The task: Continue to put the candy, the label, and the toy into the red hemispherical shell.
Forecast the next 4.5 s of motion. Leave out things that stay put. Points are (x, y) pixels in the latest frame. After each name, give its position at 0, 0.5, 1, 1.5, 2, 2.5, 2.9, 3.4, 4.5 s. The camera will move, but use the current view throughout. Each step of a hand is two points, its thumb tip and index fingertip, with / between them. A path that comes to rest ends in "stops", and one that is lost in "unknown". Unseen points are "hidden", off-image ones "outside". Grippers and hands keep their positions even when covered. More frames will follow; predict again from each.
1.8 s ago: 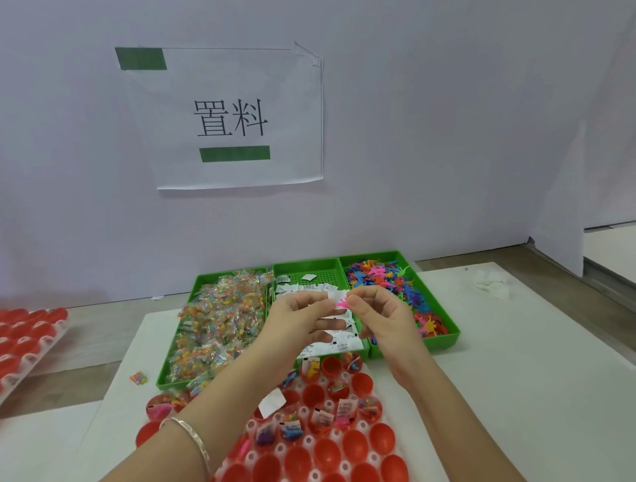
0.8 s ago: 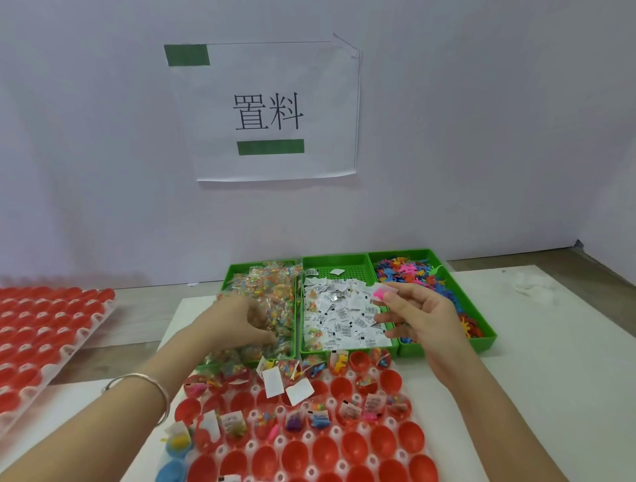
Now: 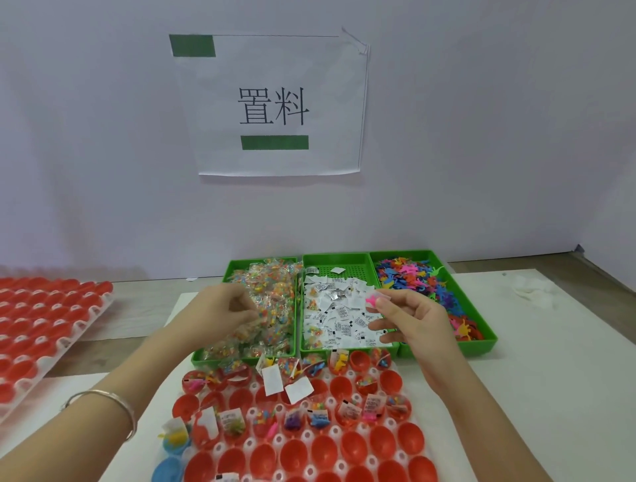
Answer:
pink plastic toy with white label: (373, 299) (362, 305) (348, 313) (344, 315) (345, 322) (319, 360) outside outside outside
small clear candy packet: (258, 313) (263, 303) (266, 293) (283, 295) (299, 315) (322, 343) (337, 473) hidden outside
left hand: (258, 313)/(252, 315) (273, 307)/(253, 314) (268, 289)/(259, 303) (278, 298)/(277, 289) (339, 311)/(346, 307) (317, 356)/(318, 339) (153, 402)/(149, 392) (155, 404)/(156, 385) (153, 408)/(161, 392)
right hand: (376, 301)/(372, 293) (365, 306)/(363, 299) (350, 316)/(347, 307) (347, 316)/(342, 307) (350, 322)/(357, 283) (326, 355)/(323, 337) outside/(332, 475) outside outside/(314, 449)

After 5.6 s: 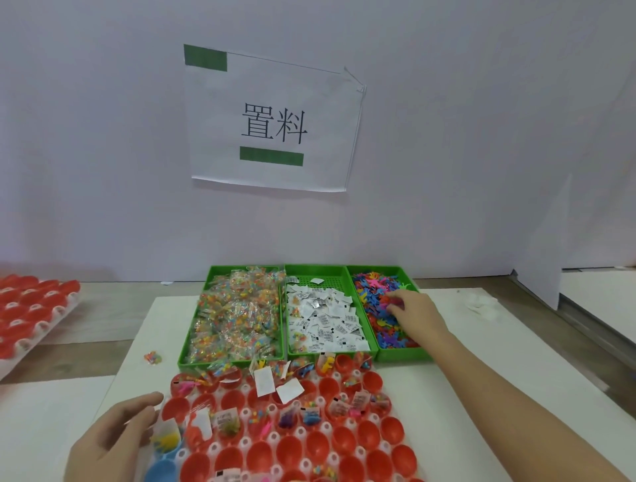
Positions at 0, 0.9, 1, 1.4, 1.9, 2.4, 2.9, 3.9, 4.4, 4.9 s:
blue plastic toy: hidden (403, 309) (403, 312) (416, 314) (352, 312) (355, 309) (368, 302) (329, 315) (332, 319) (327, 355)
small white paper label: hidden hidden hidden hidden (353, 300) (369, 311) (383, 298) (359, 313) (357, 324) (354, 385)
left hand: (152, 411)/(164, 400) (286, 317)/(298, 307) (311, 314)/(320, 302) (320, 326)/(317, 329) (339, 302)/(344, 303) (353, 308)/(359, 302) (268, 296)/(269, 288) (324, 305)/(324, 302) (332, 308)/(331, 318) (321, 359)/(321, 353)
right hand: (390, 304)/(386, 292) (411, 305)/(409, 301) (412, 307)/(408, 303) (425, 310)/(420, 303) (357, 307)/(357, 300) (361, 302)/(354, 299) (369, 302)/(367, 296) (335, 322)/(329, 305) (331, 329)/(332, 320) (326, 364)/(325, 346)

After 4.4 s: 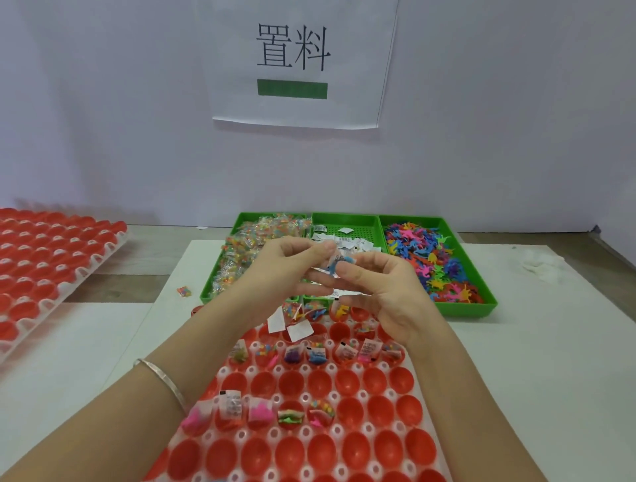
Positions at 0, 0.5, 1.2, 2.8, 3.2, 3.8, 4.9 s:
blue plastic toy: (340, 261) (329, 297) (356, 404) (348, 410) stops
small white paper label: (339, 256) (316, 318) (332, 455) (320, 383) (320, 383) (334, 385) (298, 458)
left hand: (338, 249)/(341, 261) (321, 299)/(322, 293) outside unknown
right hand: (335, 270)/(340, 262) (326, 305)/(327, 287) (352, 409)/(342, 402) (367, 360)/(362, 361) (398, 361)/(394, 361) (372, 362)/(371, 357) (345, 388)/(345, 385)

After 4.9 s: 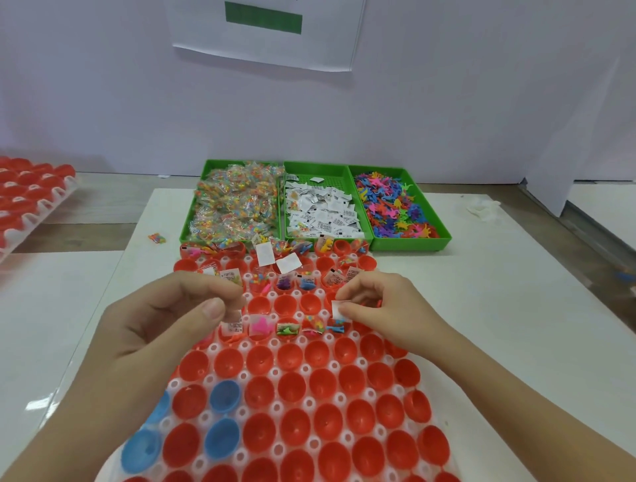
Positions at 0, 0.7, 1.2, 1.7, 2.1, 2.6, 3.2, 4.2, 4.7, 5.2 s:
pink plastic toy with white label: hidden hidden hidden hidden hidden hidden hidden (408, 204) (382, 205) (342, 201)
left hand: (212, 310)/(239, 294) (341, 312)/(347, 299) (346, 319)/(342, 312) (345, 318)/(346, 310) (349, 322)/(344, 312) (348, 320)/(345, 312) (357, 301)/(353, 298) (336, 219)/(331, 216) (315, 197)/(318, 202) (329, 197)/(339, 197)
right hand: (335, 307)/(336, 302) (344, 313)/(327, 298) (341, 316)/(331, 307) (341, 313)/(334, 311) (333, 316)/(328, 292) (340, 314)/(331, 289) (421, 195)/(417, 187) (402, 210)/(406, 209) (380, 211)/(381, 201) (347, 203)/(350, 197)

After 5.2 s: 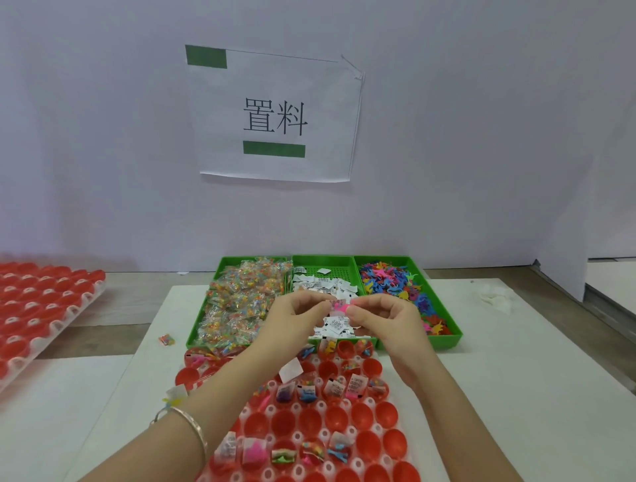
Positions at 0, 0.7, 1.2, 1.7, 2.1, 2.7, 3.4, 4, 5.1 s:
pink plastic toy with white label: (340, 307) (361, 311) (379, 296) (350, 305) (320, 316) (302, 360) (327, 370) (369, 434) hidden
small clear candy packet: hidden hidden hidden (253, 300) (294, 300) (294, 346) (321, 360) hidden hidden
left hand: (328, 302)/(337, 302) (299, 289)/(305, 285) (250, 284)/(246, 299) (259, 300)/(247, 307) (284, 308)/(290, 308) (282, 344)/(300, 330) (306, 371)/(311, 338) outside/(403, 469) outside/(393, 450)
right hand: (344, 310)/(348, 303) (369, 313)/(365, 304) (384, 297)/(385, 291) (356, 307)/(355, 299) (329, 319)/(324, 301) (315, 368)/(306, 351) (337, 368)/(334, 360) (367, 434)/(362, 433) (384, 374)/(385, 360)

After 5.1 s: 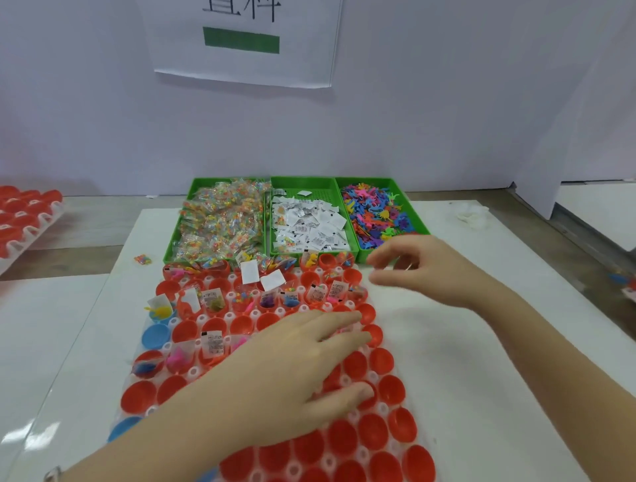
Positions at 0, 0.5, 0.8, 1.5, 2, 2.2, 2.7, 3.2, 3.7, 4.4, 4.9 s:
purple plastic toy: hidden hidden (380, 224) (398, 203) (394, 190) (396, 185) (330, 207) (307, 225) (346, 189) (347, 171) (304, 195)
small white paper label: hidden hidden hidden hidden hidden (308, 218) (320, 204) (304, 228) (345, 185) (344, 167) (301, 192)
small clear candy packet: hidden hidden hidden hidden hidden hidden hidden hidden hidden (226, 210) (279, 203)
left hand: (374, 383)/(371, 337) (360, 241)/(368, 234) (327, 194)/(339, 191) (331, 219)/(332, 222) (317, 232)/(318, 230) (304, 221)/(310, 216) (317, 204)/(315, 193) (305, 218)/(312, 208) (234, 204)/(232, 193) (225, 207)/(219, 219) (274, 204)/(259, 211)
right hand: (364, 277)/(366, 265) (363, 246)/(372, 224) (374, 221)/(375, 234) (393, 209)/(398, 202) (393, 197)/(399, 192) (395, 190)/(401, 185) (328, 205)/(329, 201) (306, 222)/(306, 219) (351, 191)/(346, 186) (360, 165)/(345, 168) (310, 197)/(300, 195)

